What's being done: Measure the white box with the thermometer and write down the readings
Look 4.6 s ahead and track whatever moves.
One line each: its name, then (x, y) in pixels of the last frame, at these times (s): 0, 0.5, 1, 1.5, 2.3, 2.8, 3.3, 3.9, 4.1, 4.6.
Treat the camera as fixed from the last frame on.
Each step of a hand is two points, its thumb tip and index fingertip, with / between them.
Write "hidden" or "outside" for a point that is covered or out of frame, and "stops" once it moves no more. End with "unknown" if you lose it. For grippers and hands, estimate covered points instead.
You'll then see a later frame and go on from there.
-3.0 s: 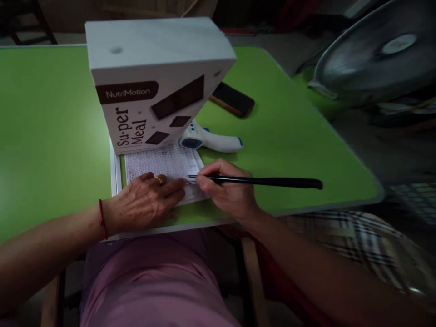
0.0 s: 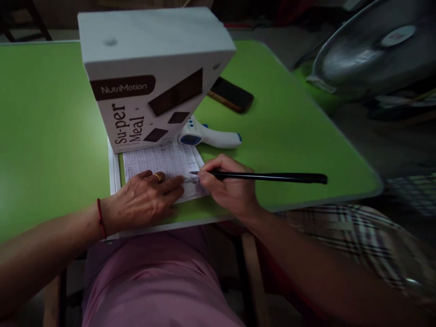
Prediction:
white Super Meal box: (154, 84) (154, 84) (154, 84) (154, 84) (154, 84) (154, 86) (154, 88) (158, 98) (156, 97) (155, 97)
white and blue infrared thermometer: (208, 136) (208, 136) (208, 136) (208, 136) (208, 136) (201, 136) (259, 127) (170, 176) stops
black pen: (255, 176) (253, 176) (254, 175) (253, 176) (161, 164) (148, 176) stops
left hand: (177, 205)/(179, 192) (177, 205)/(179, 191) (177, 205)/(179, 192) (178, 206)/(179, 191) (150, 178)/(134, 158) unknown
right hand: (201, 172)/(204, 177) (200, 172)/(203, 178) (199, 171)/(202, 177) (201, 171)/(203, 177) (189, 160)/(181, 158) (199, 147)/(197, 127) (224, 151)/(227, 143) (168, 177)/(165, 175) (169, 175)/(162, 169) (168, 174)/(161, 170)

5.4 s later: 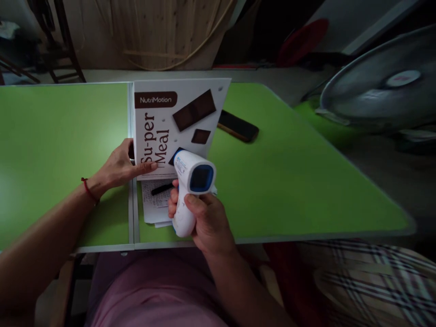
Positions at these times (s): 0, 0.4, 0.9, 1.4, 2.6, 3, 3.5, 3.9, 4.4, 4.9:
white Super Meal box: (177, 127) (176, 129) (173, 124) (170, 117) stops
white and blue infrared thermometer: (189, 189) (193, 189) (214, 149) (220, 153) stops
black pen: (163, 188) (163, 188) (163, 188) (163, 188) (268, 197) (263, 187) (266, 193) stops
right hand: (180, 193)/(176, 196) (187, 196)/(179, 200) (211, 161)/(211, 144) (198, 168)/(191, 166) (212, 189)/(214, 188) (208, 186)/(211, 189) (209, 190)/(215, 196) stops

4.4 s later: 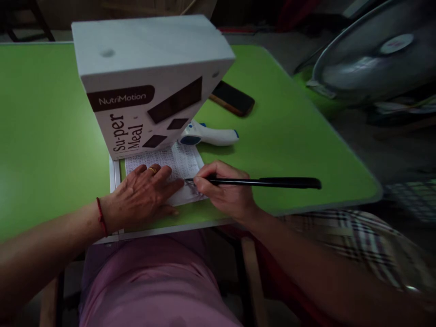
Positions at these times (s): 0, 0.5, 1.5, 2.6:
black pen: (251, 183) (252, 182) (254, 183) (259, 180)

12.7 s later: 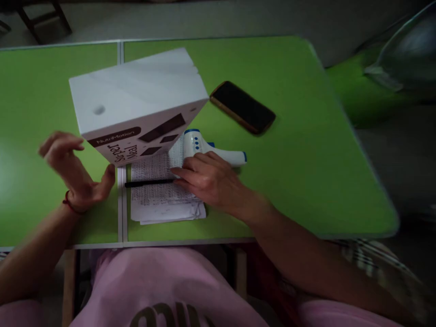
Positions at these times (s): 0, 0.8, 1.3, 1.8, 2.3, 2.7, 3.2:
black pen: (154, 183) (259, 206) (252, 210) (252, 212) (255, 211) stops
left hand: (120, 166)/(104, 139) (185, 228)/(193, 209) (184, 223)/(193, 209) stops
right hand: (176, 178)/(175, 176) (209, 190)/(213, 192) (206, 192)/(209, 201) (205, 193)/(208, 202) (208, 193)/(211, 200) stops

